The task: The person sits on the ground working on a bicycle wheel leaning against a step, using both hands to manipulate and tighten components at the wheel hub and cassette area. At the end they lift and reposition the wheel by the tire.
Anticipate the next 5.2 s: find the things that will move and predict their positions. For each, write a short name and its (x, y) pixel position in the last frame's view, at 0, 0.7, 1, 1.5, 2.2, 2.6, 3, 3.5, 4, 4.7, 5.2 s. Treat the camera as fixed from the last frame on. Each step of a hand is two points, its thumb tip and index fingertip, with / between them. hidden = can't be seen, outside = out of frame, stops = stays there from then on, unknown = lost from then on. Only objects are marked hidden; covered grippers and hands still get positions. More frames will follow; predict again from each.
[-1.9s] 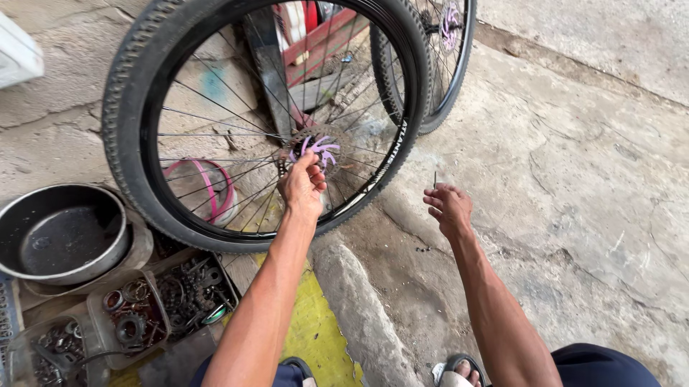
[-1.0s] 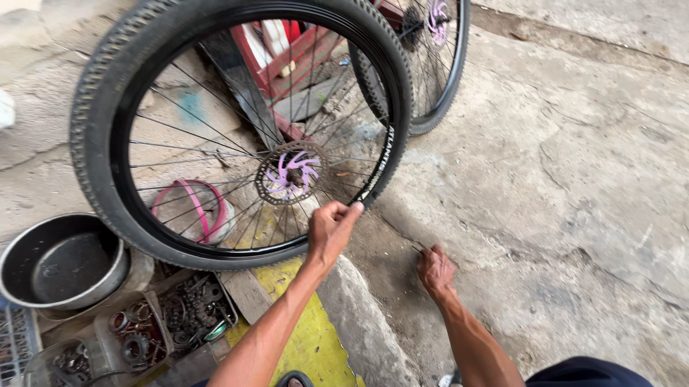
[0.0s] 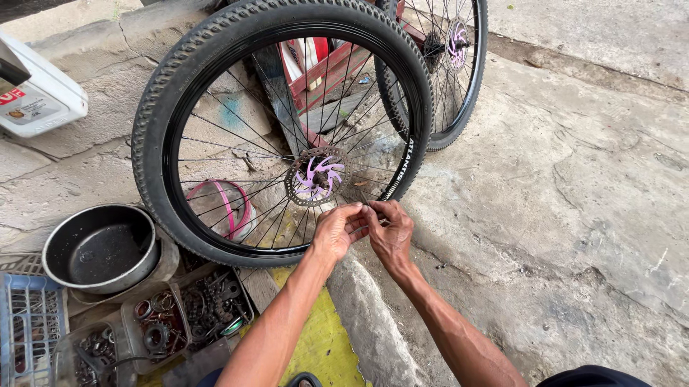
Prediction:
small L-shaped hex key: (367, 204) (343, 214) (334, 215) (309, 232) (297, 221) (257, 212) (231, 212) (224, 216) (223, 213) (229, 207) (232, 209)
small dark rotor bolt: (363, 207) (334, 209) (327, 209) (302, 226) (298, 205) (270, 200) (252, 200) hidden hidden hidden hidden
left hand: (356, 207)/(359, 207) (330, 207)/(332, 209) (323, 208)/(325, 207) (304, 222)/(308, 226) (293, 204)/(299, 204) (268, 201)/(271, 198) (250, 202)/(252, 198) (236, 202)/(241, 201) (240, 200)/(242, 197) (244, 196)/(245, 198) (246, 193)/(247, 192)
right hand: (367, 209)/(370, 205) (350, 223)/(351, 216) (341, 223)/(342, 216) (315, 239)/(316, 240) (296, 218)/(296, 213) (257, 212)/(260, 206) (229, 210)/(233, 206) (224, 205)/(230, 208) (223, 204)/(231, 210) (226, 197)/(227, 212) (232, 204)/(238, 219)

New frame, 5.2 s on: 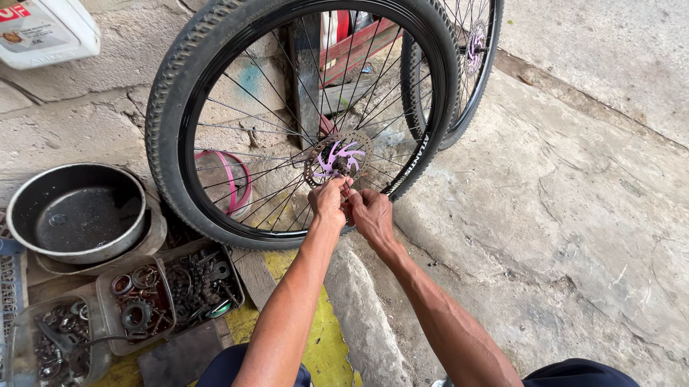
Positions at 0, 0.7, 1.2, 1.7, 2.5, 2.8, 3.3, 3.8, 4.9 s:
small L-shaped hex key: (347, 191) (352, 188) (347, 187) (355, 193) (357, 188) (358, 187) (362, 187) (363, 183) (371, 185)
left hand: (344, 175)/(345, 174) (345, 179)/(349, 177) (340, 178)/(344, 178) (346, 178)/(348, 177) (349, 178)/(352, 180) (346, 175)/(349, 175) (347, 173)/(352, 175) (351, 174)/(356, 176) (367, 172)/(365, 176)
right hand: (350, 187)/(349, 203) (358, 189)/(354, 198) (354, 190)/(346, 198) (365, 193)/(357, 198) (363, 190)/(361, 201) (370, 188)/(355, 198) (367, 175)/(359, 188) (367, 182)/(375, 195) (368, 188)/(381, 186)

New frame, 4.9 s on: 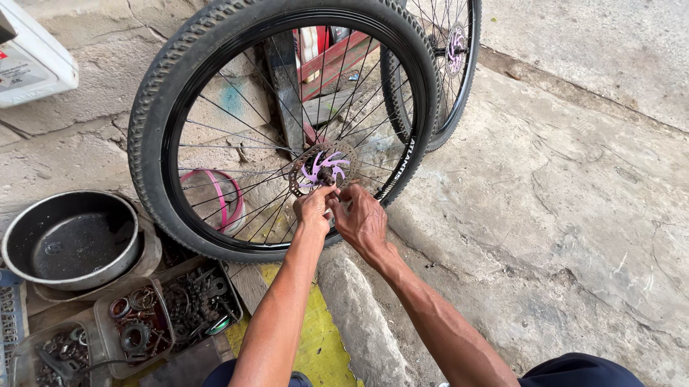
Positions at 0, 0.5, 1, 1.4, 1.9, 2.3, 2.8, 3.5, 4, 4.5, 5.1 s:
small L-shaped hex key: (334, 198) (340, 198) (342, 191) (344, 193) (343, 193) (407, 204) (465, 247) (481, 238) (439, 206) (408, 197) (366, 198)
small dark rotor bolt: hidden hidden hidden hidden hidden hidden (456, 248) (442, 220) (429, 194) (386, 193) (351, 190)
left hand: (334, 185)/(332, 189) (338, 185)/(334, 188) (333, 185)/(340, 185) (339, 182)/(341, 182) (338, 175)/(341, 174) (344, 179)/(345, 180) (359, 172)/(376, 182) (403, 181)/(412, 192) (418, 188)/(422, 192) (376, 188)/(381, 191) (344, 190)/(351, 191)
right hand: (331, 202)/(345, 198) (338, 202)/(343, 199) (348, 185)/(348, 199) (350, 190)/(351, 191) (351, 187)/(359, 195) (412, 198)/(405, 196) (468, 241)/(470, 241) (481, 237)/(486, 235) (429, 199)/(430, 195) (399, 205)/(408, 188) (373, 203)/(375, 197)

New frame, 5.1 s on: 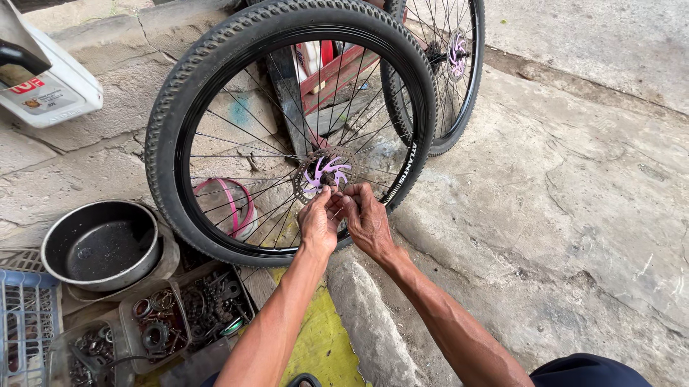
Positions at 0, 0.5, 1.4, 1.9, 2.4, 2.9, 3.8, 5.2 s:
small L-shaped hex key: (341, 195) (329, 199) (313, 216) (309, 209) (299, 197) (304, 196) (295, 200) (295, 195)
small dark rotor bolt: (333, 189) (324, 193) (316, 193) (309, 189) (299, 187) hidden hidden hidden
left hand: (326, 189)/(332, 190) (319, 194)/(327, 193) (313, 196)/(316, 191) (305, 191)/(309, 189) (292, 187)/(298, 187) (303, 187)/(306, 186) (294, 179)/(300, 182) (297, 186)/(302, 188)
right hand: (347, 198)/(349, 194) (338, 198)/(339, 197) (318, 197)/(325, 195) (310, 203)/(317, 211) (306, 203)/(311, 209) (311, 202)/(318, 209) (300, 194)/(310, 200) (293, 199)/(307, 201)

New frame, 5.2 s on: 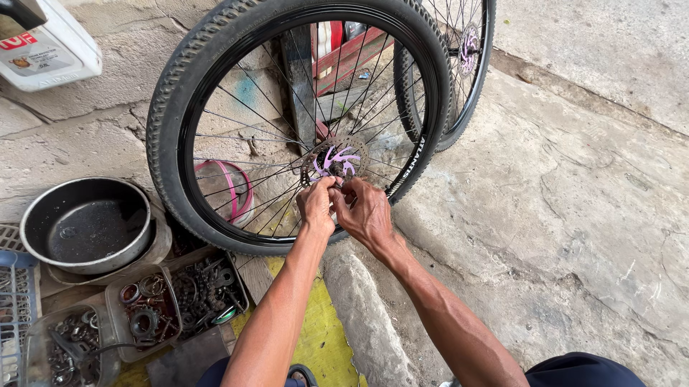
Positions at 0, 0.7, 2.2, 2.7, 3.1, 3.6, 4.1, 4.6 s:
right hand: (334, 192)/(346, 195) (339, 190)/(352, 196) (340, 183)/(334, 192) (331, 181)/(340, 189) (349, 179)/(349, 190) (339, 173)/(334, 183) (345, 174)/(349, 193) (345, 183)/(352, 196)

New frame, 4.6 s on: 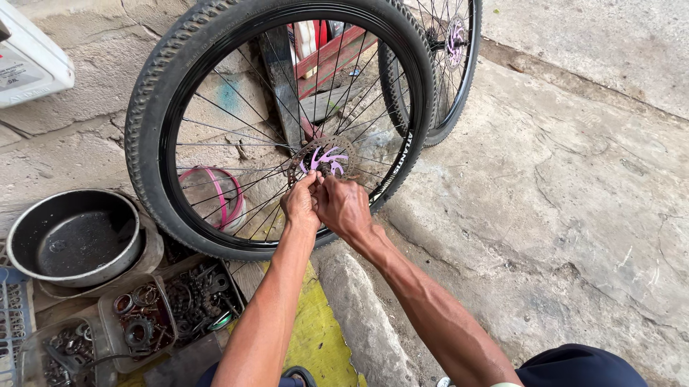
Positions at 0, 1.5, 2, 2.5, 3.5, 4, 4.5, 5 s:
small L-shaped hex key: (322, 182) (457, 235) (420, 197) (412, 207) (410, 215) (415, 201) stops
small dark rotor bolt: hidden hidden (414, 200) (400, 200) (399, 198) (400, 189) (403, 193) (402, 195)
left hand: (312, 169)/(314, 169) (400, 199)/(403, 204) (410, 200)/(411, 202) (397, 200)/(397, 203) (397, 194)/(399, 197) (396, 187)/(398, 191) (401, 189)/(401, 194) (400, 191)/(403, 195)
right hand: (322, 185)/(330, 198) (463, 237)/(464, 226) (425, 202)/(423, 200) (424, 215)/(426, 212) (419, 216)/(414, 231) (429, 207)/(425, 212) stops

